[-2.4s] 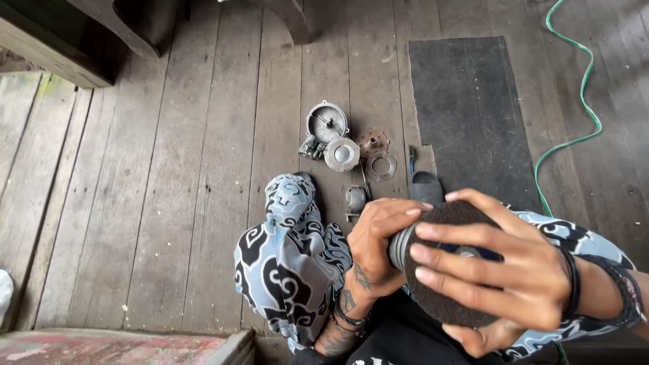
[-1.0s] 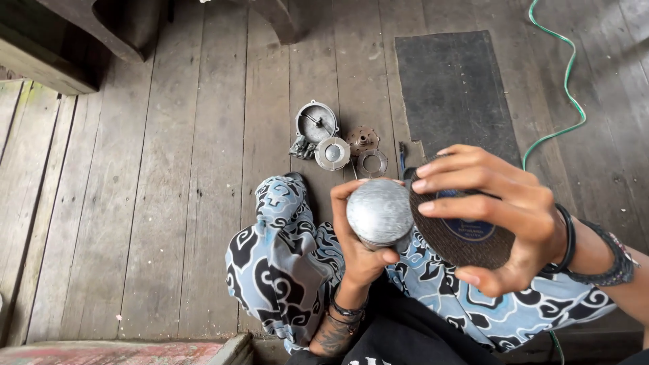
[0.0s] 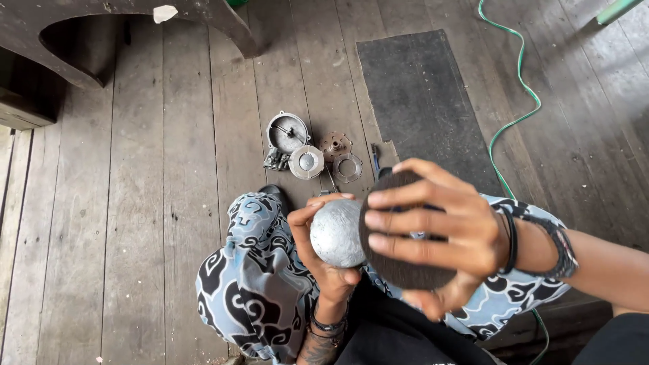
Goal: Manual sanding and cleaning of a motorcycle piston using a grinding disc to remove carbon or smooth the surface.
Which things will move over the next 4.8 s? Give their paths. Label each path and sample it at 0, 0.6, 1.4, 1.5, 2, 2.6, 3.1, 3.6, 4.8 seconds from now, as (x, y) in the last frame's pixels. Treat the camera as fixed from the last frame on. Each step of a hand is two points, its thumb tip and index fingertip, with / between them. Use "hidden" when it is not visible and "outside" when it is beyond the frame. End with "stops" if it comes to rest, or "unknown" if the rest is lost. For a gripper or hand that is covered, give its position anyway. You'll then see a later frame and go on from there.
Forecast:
silver metal piston: (340, 233) (337, 228) (340, 231) (340, 230) (339, 230) (345, 235) (355, 242) (356, 255) (358, 257)
dark grinding disc with blue label: (416, 231) (414, 242) (420, 237) (419, 252) (416, 249) (423, 246) (435, 246) (443, 249) (444, 267)
left hand: (361, 282)/(325, 207) (360, 281)/(319, 206) (363, 283)/(319, 210) (362, 286)/(319, 210) (359, 286)/(319, 209) (359, 281)/(330, 188) (382, 282)/(335, 214) (356, 318)/(355, 214) (378, 310)/(341, 217)
right hand: (409, 289)/(376, 243) (412, 300)/(378, 258) (414, 295)/(380, 248) (417, 309)/(383, 267) (415, 309)/(382, 264) (418, 304)/(386, 261) (428, 300)/(398, 257) (444, 315)/(411, 270) (432, 332)/(409, 294)

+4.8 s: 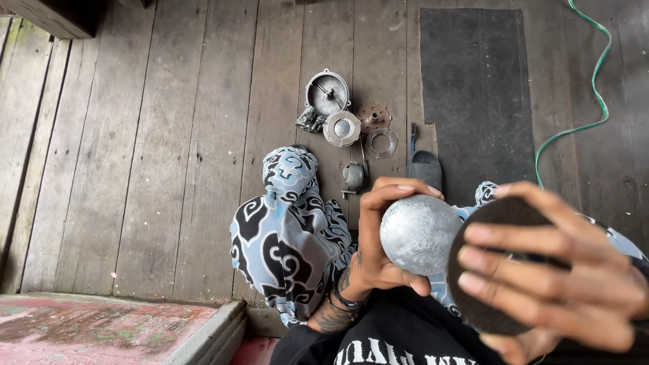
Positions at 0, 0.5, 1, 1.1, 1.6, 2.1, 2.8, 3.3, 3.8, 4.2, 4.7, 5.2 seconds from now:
silver metal piston: (420, 235) (422, 235) (419, 239) (418, 240) (421, 242) (421, 240) (423, 247) (426, 239) (389, 173) (380, 170) (378, 173) (374, 173)
dark grinding disc with blue label: (513, 266) (510, 279) (513, 265) (516, 257) (512, 284) (510, 284) (514, 290) (520, 259) (502, 291) (459, 284) (455, 278) (461, 278)
left hand: (432, 294)/(408, 189) (435, 297)/(411, 193) (435, 305)/(407, 197) (428, 305)/(407, 198) (431, 307)/(409, 200) (432, 302)/(408, 196) (433, 306)/(411, 207) (444, 297)/(416, 199) (346, 171)/(380, 137) (338, 172)/(377, 145) (338, 177)/(374, 148) (335, 180)/(364, 146)
right hand: (483, 328)/(465, 285) (480, 335)/(462, 303) (489, 328)/(464, 283) (486, 326)/(467, 275) (474, 341)/(462, 307) (479, 340)/(462, 308) (474, 345)/(469, 320) (498, 322)/(471, 275) (528, 348)/(456, 305) (473, 334)/(413, 289) (464, 330)/(422, 285) (462, 330)/(433, 290)

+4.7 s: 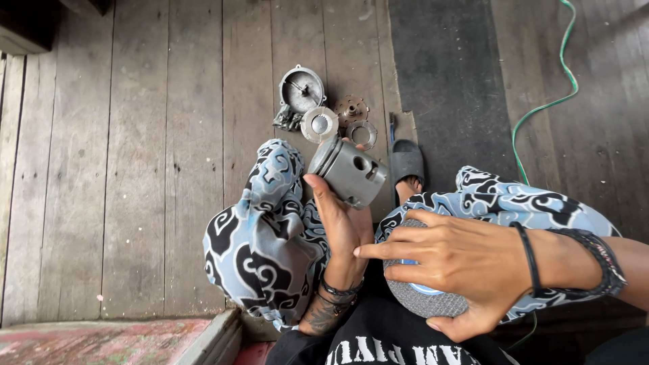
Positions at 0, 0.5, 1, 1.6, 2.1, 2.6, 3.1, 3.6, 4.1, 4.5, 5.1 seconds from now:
silver metal piston: (347, 172) (343, 172) (381, 176) (389, 219) (392, 226) (390, 235) (396, 234) (405, 240) (407, 245) (403, 239) (398, 230)
dark grinding disc with blue label: (431, 270) (436, 269) (520, 212) (482, 250) (477, 238) (477, 242) (460, 268) (464, 275) (487, 236) (481, 230) (494, 238)
left hand: (306, 181)/(341, 147) (304, 184)/(331, 146) (370, 202)/(351, 128) (407, 276)/(373, 181) (419, 257)/(364, 195) (419, 260)/(363, 204) (421, 253)/(376, 211) (422, 266)/(390, 223) (429, 254)/(393, 227) (426, 244)/(400, 226) (376, 267)/(389, 174)
right hand: (444, 321)/(400, 281) (441, 321)/(411, 285) (515, 277)/(467, 222) (465, 309)/(441, 269) (450, 297)/(431, 250) (452, 293)/(435, 259) (436, 314)/(420, 281) (437, 319)/(420, 295) (482, 308)/(444, 250) (469, 301)/(437, 240) (499, 322)/(452, 247)

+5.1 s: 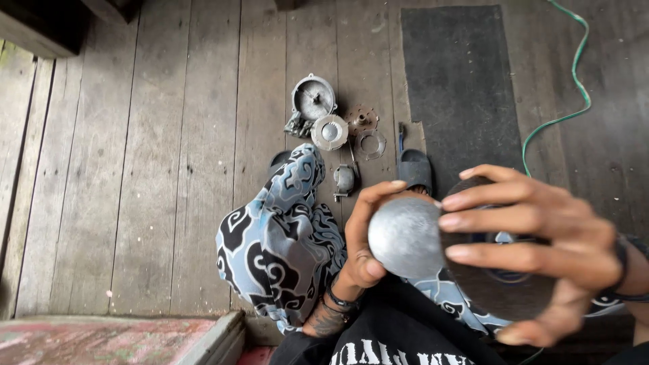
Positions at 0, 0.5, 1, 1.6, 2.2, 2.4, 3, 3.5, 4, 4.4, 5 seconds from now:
silver metal piston: (408, 237) (391, 234) (395, 238) (400, 250) (400, 261) (403, 259) (395, 257) (394, 254) (393, 259) (394, 252) (392, 257)
dark grinding disc with blue label: (501, 248) (479, 254) (476, 247) (476, 252) (465, 281) (469, 260) (466, 274) stops
left hand: (385, 271)/(400, 184) (403, 281)/(395, 196) (405, 281)/(399, 204) (413, 292)/(404, 213) (431, 311)/(425, 231) (447, 312)/(416, 221) (436, 294)/(421, 235) (422, 295)/(407, 216) (432, 298)/(414, 234) (424, 290)/(404, 215) (436, 290)/(418, 228)
right hand: (504, 331)/(459, 256) (475, 319)/(434, 266) (472, 313)/(434, 266) (478, 314)/(434, 274) (464, 346)/(431, 313) (472, 324)/(437, 285) (465, 334)/(430, 302) (471, 330)/(433, 296) (465, 329)/(424, 296) (467, 328)/(430, 293) (463, 332)/(427, 293)

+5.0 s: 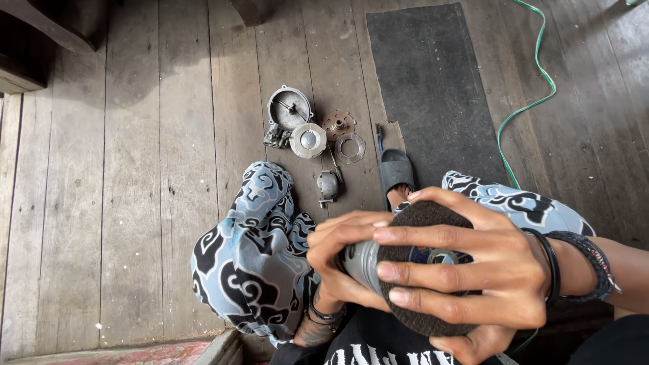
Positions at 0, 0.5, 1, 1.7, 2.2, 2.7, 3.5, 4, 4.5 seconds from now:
silver metal piston: (365, 262) (372, 255) (371, 265) (375, 264) (380, 271) (373, 277) (359, 252) (370, 261) (361, 252)
dark grinding disc with blue label: (434, 269) (450, 268) (448, 277) (445, 284) (451, 281) (442, 296) (444, 270) (438, 276) (445, 264)
left hand: (411, 290)/(387, 230) (403, 292)/(370, 218) (409, 290)/(376, 236) (405, 278)/(381, 243) (409, 286)/(389, 249) (405, 302)/(382, 257) (386, 287)/(344, 220) (412, 300)/(381, 233) (388, 291)/(346, 221)
right hand: (434, 330)/(397, 296) (449, 330)/(414, 295) (439, 336)/(415, 306) (432, 338)/(407, 313) (435, 342)/(415, 308) (420, 328)/(404, 326) (430, 322)/(405, 294) (429, 334)/(398, 300) (434, 316)/(407, 288)

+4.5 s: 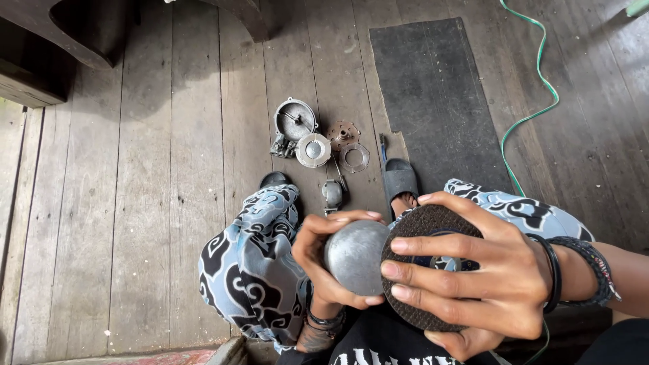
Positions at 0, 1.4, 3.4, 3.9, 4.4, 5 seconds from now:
silver metal piston: (359, 257) (362, 257) (332, 254) (327, 255) (337, 247) (338, 230)
dark grinding disc with blue label: (438, 267) (438, 270) hidden hidden hidden (450, 206)
left hand: (385, 295)/(344, 227) (390, 298)/(352, 227) (345, 306)/(317, 222) (341, 305)/(313, 222) (353, 288)/(320, 215) (323, 261)/(315, 179)

